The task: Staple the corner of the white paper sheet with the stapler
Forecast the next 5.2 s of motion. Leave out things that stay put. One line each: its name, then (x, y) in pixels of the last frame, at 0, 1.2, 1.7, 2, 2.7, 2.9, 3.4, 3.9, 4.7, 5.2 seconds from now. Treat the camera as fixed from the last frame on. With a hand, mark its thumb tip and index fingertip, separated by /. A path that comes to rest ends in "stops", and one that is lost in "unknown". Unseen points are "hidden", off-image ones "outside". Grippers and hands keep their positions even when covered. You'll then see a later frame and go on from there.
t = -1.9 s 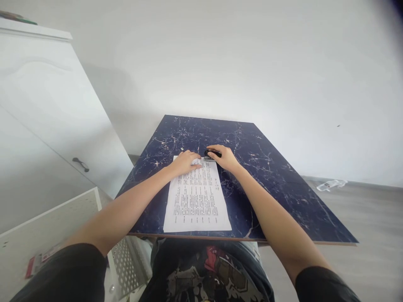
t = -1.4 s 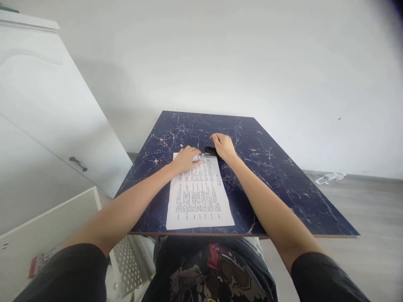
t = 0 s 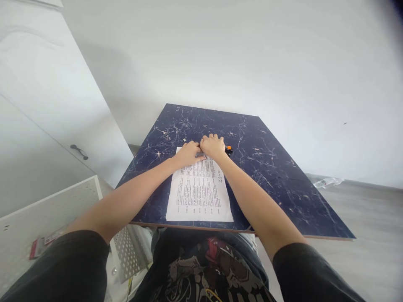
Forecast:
black and orange stapler: (218, 150) (215, 140) (203, 151) (203, 152) (202, 151) (202, 152) (202, 151) (201, 151) (199, 147) (208, 138)
left hand: (205, 157)/(203, 156) (195, 154)/(202, 155) (182, 140)/(189, 142) (184, 141)/(189, 144) (187, 141)/(190, 150) (186, 140)/(186, 151) (191, 151)/(189, 153) (183, 149)/(183, 150) (184, 137)/(188, 140) (182, 138)/(185, 139)
right hand: (204, 140)/(205, 142) (217, 143)/(218, 144) (205, 155)/(205, 151) (218, 142)/(212, 148) (213, 148)/(209, 149) (213, 148)/(208, 149) (212, 147)/(208, 149) (205, 156)/(205, 150) (209, 154)/(200, 152) (217, 145)/(215, 139)

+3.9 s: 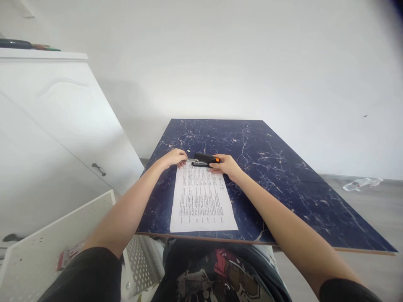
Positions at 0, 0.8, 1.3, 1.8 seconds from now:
black and orange stapler: (205, 160) (202, 156) (209, 147) (208, 160)
left hand: (188, 159)/(187, 161) (188, 148)/(191, 150) (186, 149)/(189, 150) (183, 148)/(187, 148)
right hand: (209, 165)/(209, 159) (211, 162)/(203, 161) (218, 153)/(216, 147) (213, 164)/(215, 160)

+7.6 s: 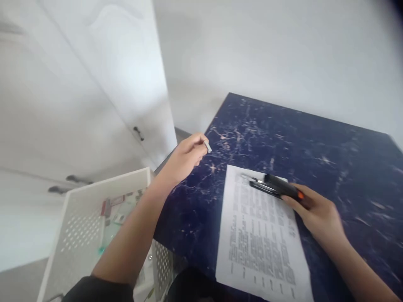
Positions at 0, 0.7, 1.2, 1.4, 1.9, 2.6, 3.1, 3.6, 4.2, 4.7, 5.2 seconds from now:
black and orange stapler: (280, 189) (281, 187) (287, 185) (309, 199) (309, 199) (309, 199) (302, 196) (317, 199) (312, 196) (311, 196) (315, 199)
longer strip of staples: (207, 147) (242, 142) (285, 152) (310, 157) outside outside outside stops
short strip of staples: hidden hidden (251, 144) hidden hidden hidden (263, 153) (276, 175) hidden hidden hidden
left hand: (208, 149)/(207, 154) (239, 142)/(238, 145) (238, 128)/(246, 127) (311, 172)/(328, 168) (319, 161)/(319, 146) (240, 151)/(243, 153) (264, 152)/(263, 147) (274, 171)/(275, 167) (274, 177)/(276, 177) (262, 172)/(262, 167) (283, 191)/(277, 179)
right hand: (287, 197)/(289, 190) (294, 196)/(290, 187) (309, 197)/(307, 182) (343, 210)/(347, 193) (398, 198)/(391, 186) (390, 195)/(390, 186) (291, 195)/(287, 177) (306, 197)/(305, 179) (306, 197)/(304, 179) (303, 196)/(306, 178) (300, 197)/(302, 184)

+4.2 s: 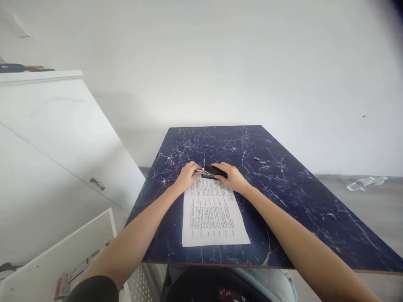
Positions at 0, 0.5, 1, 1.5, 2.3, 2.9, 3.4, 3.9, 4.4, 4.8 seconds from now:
black and orange stapler: (215, 172) (214, 172) (215, 172) (215, 172) (233, 159) (235, 165) (234, 166) (232, 165) (208, 184) (209, 184)
left hand: (201, 171)/(203, 171) (193, 171)/(193, 168) (203, 177)/(200, 171) (204, 174)/(201, 171) (197, 174)/(203, 170) (195, 175)/(204, 172) (195, 176)/(205, 173) stops
right hand: (217, 175)/(211, 165) (216, 175)/(213, 164) (217, 176)/(215, 168) (217, 177)/(215, 169) (236, 162)/(233, 152) (240, 169)/(233, 161) (234, 168)/(230, 161) (233, 166)/(227, 157) (210, 186)/(201, 176) (210, 186)/(201, 175)

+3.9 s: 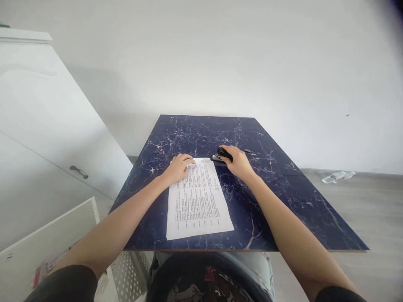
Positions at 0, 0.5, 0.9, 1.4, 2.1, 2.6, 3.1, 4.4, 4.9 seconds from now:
black and orange stapler: (222, 155) (198, 174) (198, 174) (199, 174) (226, 166) (225, 172) (222, 171) (254, 175) (275, 173)
white printed paper sheets: (197, 197) (198, 199) (198, 199) (200, 198) (224, 186) (226, 194) (222, 193) (255, 193) (275, 193)
right hand: (223, 157)/(218, 147) (199, 176)/(191, 166) (199, 177)/(191, 165) (202, 176)/(193, 167) (227, 169)/(221, 163) (225, 176)/(230, 173) (222, 176)/(227, 173) (251, 175)/(252, 180) (265, 177)/(266, 165)

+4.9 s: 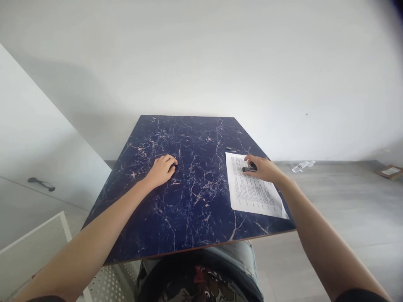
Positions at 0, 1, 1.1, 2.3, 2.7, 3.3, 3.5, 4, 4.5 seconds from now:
black and orange stapler: (253, 168) (258, 169) (258, 169) (226, 173) (167, 173) stops
white printed paper sheets: (253, 186) (253, 186) (253, 186) (219, 191) (158, 197) stops
longer strip of staples: (229, 148) (229, 148) (229, 148) (229, 148) (229, 148) (229, 148) (229, 149) (217, 147) (153, 150)
left hand: (174, 167)/(177, 166) (173, 167)/(177, 166) (173, 167)/(177, 166) (154, 150)/(159, 157) (122, 146)/(125, 149) (138, 151)/(140, 155) stops
right hand: (244, 172)/(244, 161) (269, 154)/(262, 155) (297, 154)/(283, 157) (226, 175)/(226, 169) (170, 180)/(167, 172) (236, 148)/(236, 147) (230, 150)/(231, 146) (220, 150)/(218, 147) (156, 155)/(153, 150)

